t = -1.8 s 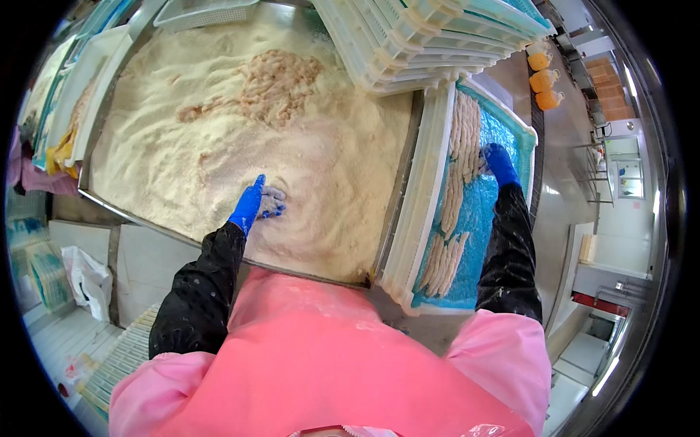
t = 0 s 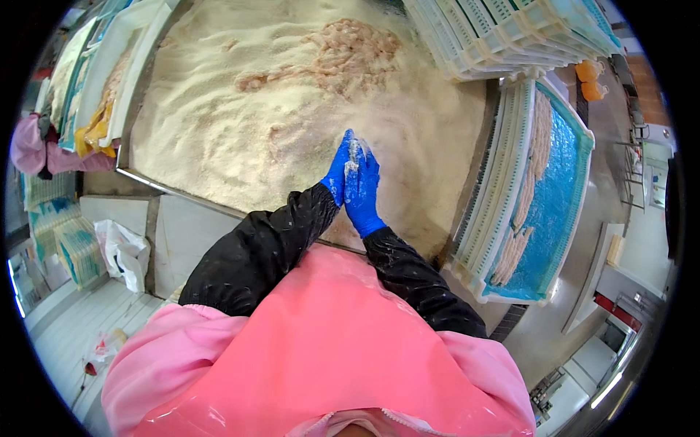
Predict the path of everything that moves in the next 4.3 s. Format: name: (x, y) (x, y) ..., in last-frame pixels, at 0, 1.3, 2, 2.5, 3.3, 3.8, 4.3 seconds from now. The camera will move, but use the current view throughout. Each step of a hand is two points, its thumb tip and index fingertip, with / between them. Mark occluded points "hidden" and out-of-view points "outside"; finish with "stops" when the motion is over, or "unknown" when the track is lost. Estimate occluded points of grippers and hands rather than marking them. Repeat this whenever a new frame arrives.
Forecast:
breaded chicken strip: (352, 158) (319, 161) (309, 153) (331, 163) (378, 202) (412, 193) (492, 249)
small chicken piece: hidden (353, 84) (377, 139) (395, 156) hidden hidden hidden
left hand: (344, 139)/(366, 141) (321, 163)/(330, 154) (306, 141)/(317, 131) (322, 149)/(341, 138) (380, 172)/(396, 158) (406, 193)/(411, 172) (502, 223)/(502, 193)
right hand: (354, 165)/(361, 145) (346, 94)/(353, 85) (393, 148)/(401, 141) (390, 162)/(395, 151) (394, 201)/(404, 178) (416, 204)/(425, 172) (525, 240)/(518, 210)

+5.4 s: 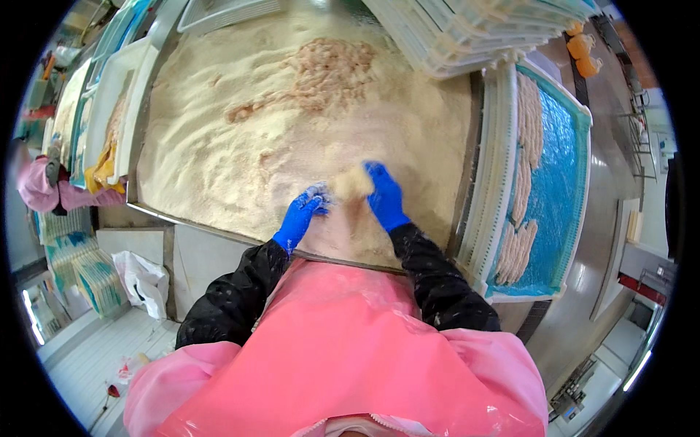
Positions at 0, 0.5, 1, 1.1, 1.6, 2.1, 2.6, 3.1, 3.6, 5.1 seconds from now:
long breaded chicken strip: hidden (362, 82) (381, 124) (371, 163) (357, 165) (363, 183) (373, 198) (376, 195) (367, 199) (544, 239)
left hand: (321, 199)/(326, 186) (328, 202)/(338, 190) (328, 201)/(338, 191) (326, 198)/(337, 189) (344, 160)/(346, 149) (320, 180)/(327, 170) (330, 186)/(334, 175) (355, 198)/(356, 191) (344, 208)/(345, 191) (331, 179)/(350, 198)
right hand: (367, 186)/(364, 165) (362, 84)/(366, 74) (379, 108)/(370, 110) (371, 152)/(369, 150) (365, 173)/(372, 154) (361, 218)/(370, 202) (385, 223)/(392, 218) (387, 219)/(390, 214) (398, 193)/(404, 187) (552, 231)/(546, 220)

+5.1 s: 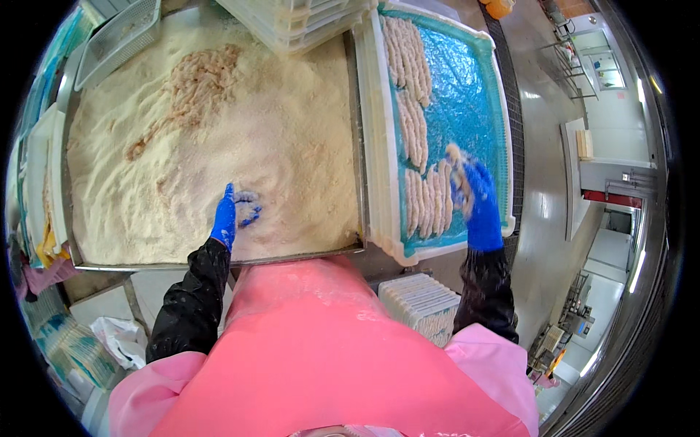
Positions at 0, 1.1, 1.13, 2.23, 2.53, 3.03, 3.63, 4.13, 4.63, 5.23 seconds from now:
long breaded chicken strip: (458, 175) (416, 63) (416, 63) hidden hidden hidden hidden hidden hidden hidden
breaded chicken strip: hidden hidden hidden (176, 193) (192, 191) (228, 185) (273, 166) (435, 142) hidden hidden
small chicken piece: hidden hidden hidden (213, 176) (208, 200) hidden hidden hidden hidden hidden
left hand: (227, 185)/(252, 197) (240, 187)/(257, 198) (244, 189)/(258, 198) (160, 183)/(168, 161) (174, 177)/(189, 153) (205, 166)/(228, 137) (261, 179)/(275, 167) (345, 166)/(325, 136) (262, 229)/(263, 191) (198, 207)/(194, 191)
right hand: (463, 163)/(454, 154) (419, 79)/(415, 66) (403, 86)/(393, 72) (210, 186)/(210, 174) (211, 207)/(208, 190) (241, 180)/(243, 147) (295, 190)/(291, 140) (462, 131)/(441, 111) (370, 144)/(365, 114) (208, 132)/(206, 124)

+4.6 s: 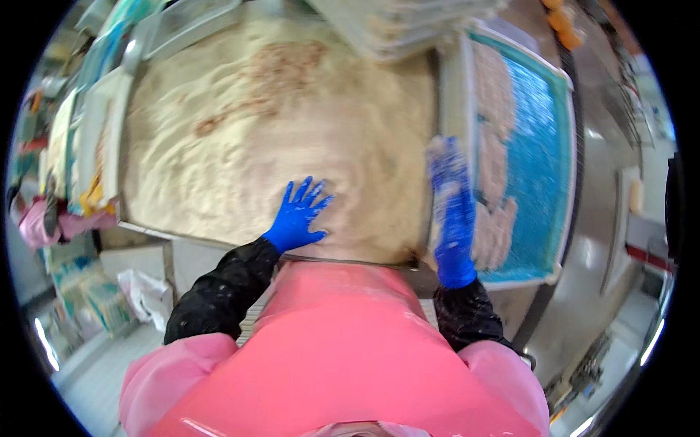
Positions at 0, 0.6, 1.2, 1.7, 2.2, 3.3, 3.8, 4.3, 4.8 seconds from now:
breaded chicken strip: hidden hidden (272, 102) (277, 174) (267, 186) (517, 228) (512, 228) hidden hidden
left hand: (324, 229)/(332, 194) (263, 195)/(262, 179) (266, 195)/(267, 182) (247, 164)/(245, 149) (262, 178)/(280, 169) (273, 175)/(298, 190) (272, 175)/(293, 190) (276, 187)/(292, 190) (264, 200)/(270, 195)
right hand: (453, 176)/(451, 143) (285, 125)/(283, 116) (268, 107)/(269, 102) (303, 182)/(302, 163) (267, 191)/(271, 166) (521, 227)/(518, 215) (521, 222)/(521, 210) (447, 210)/(443, 190) (245, 139)/(246, 133)

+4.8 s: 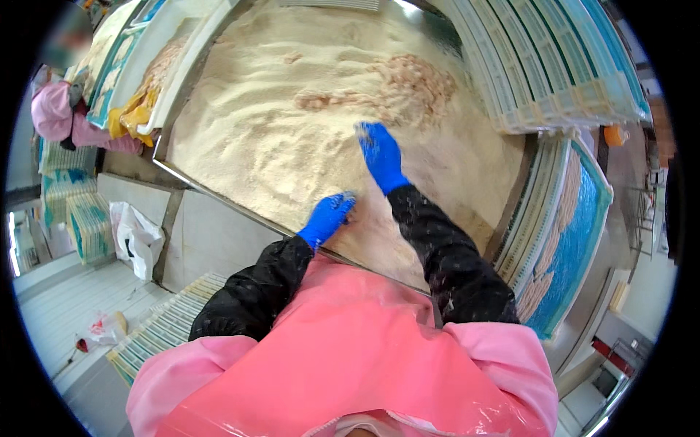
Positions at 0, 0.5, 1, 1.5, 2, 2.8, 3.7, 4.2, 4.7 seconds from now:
breaded chicken strip: (352, 101) (340, 104) (359, 189) (362, 204) (361, 215) (600, 211) hidden hidden hidden
breaded chicken strip: hidden hidden hidden hidden hidden hidden hidden (349, 97) (421, 99)
left hand: (352, 202)/(356, 198) (361, 201)/(367, 200) (330, 189)/(331, 176) (328, 183)/(345, 178) (367, 204)/(384, 200) (351, 187)/(374, 203) (345, 191)/(356, 195) (340, 188)/(351, 194) (339, 188)/(351, 192)
right hand: (362, 136)/(363, 129) (351, 110)/(358, 108) (372, 218)/(377, 205) (371, 187)/(381, 163) (366, 208)/(373, 190) (595, 211)/(594, 209) (376, 161)/(374, 147) (351, 102)/(350, 92) (417, 110)/(420, 99)

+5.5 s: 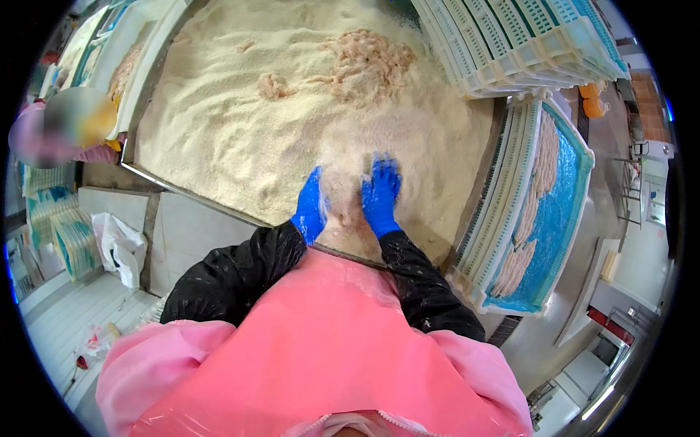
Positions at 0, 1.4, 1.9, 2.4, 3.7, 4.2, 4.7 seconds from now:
breaded chicken strip: (343, 202) (577, 163) (552, 158) hidden hidden hidden hidden
breaded chicken strip: hidden hidden hidden hidden (336, 176) (322, 171) (265, 162)
left hand: (320, 171)/(337, 166) (322, 160)/(342, 184) (317, 159)/(340, 183) (338, 169)/(353, 187) (295, 157)/(294, 142) (324, 151)/(341, 147) (272, 168)/(264, 156)
right hand: (357, 173)/(369, 152) (576, 167)/(577, 163) (555, 168)/(556, 168) (382, 138)/(378, 119) (368, 171)/(362, 158) (320, 168)/(328, 145) (362, 114)/(366, 112)

